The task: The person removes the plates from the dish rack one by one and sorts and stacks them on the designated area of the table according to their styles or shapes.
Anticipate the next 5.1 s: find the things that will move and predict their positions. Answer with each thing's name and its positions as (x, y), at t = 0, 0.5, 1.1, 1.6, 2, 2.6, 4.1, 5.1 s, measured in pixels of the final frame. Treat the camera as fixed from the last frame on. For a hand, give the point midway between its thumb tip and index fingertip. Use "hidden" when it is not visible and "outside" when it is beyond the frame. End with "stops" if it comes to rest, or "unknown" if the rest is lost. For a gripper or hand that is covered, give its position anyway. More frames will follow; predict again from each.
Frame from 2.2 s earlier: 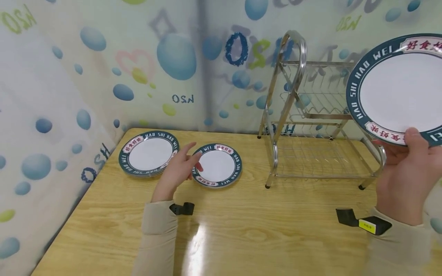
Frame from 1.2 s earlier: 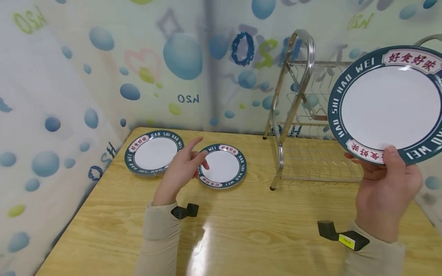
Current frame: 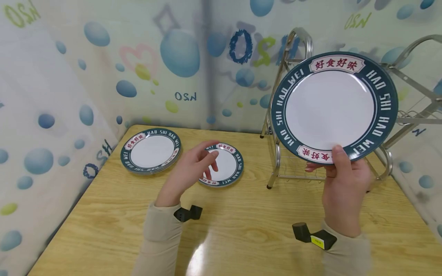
white plate with teal lettered rim: (332, 109) (302, 115) (274, 121) (256, 129) (243, 137) (240, 140) (224, 147) (219, 155)
left hand: (215, 147) (222, 150) (224, 150) (220, 150) (211, 147) (209, 143) (194, 138) (191, 146)
right hand: (332, 142) (305, 145) (280, 152) (266, 157) (256, 161) (260, 149) (250, 151) (241, 158)

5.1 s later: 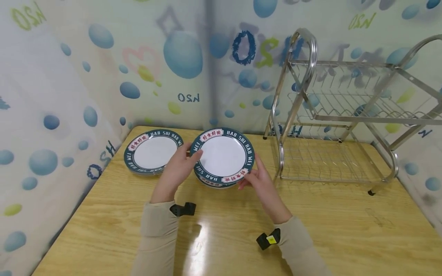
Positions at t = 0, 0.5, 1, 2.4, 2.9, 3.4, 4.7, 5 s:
white plate with teal lettered rim: (222, 156) (222, 159) (222, 161) (222, 166) (222, 169) (221, 169) (220, 165) (219, 165)
left hand: (194, 147) (194, 152) (192, 155) (192, 161) (194, 162) stops
right hand: (244, 159) (245, 161) (244, 163) (243, 170) stops

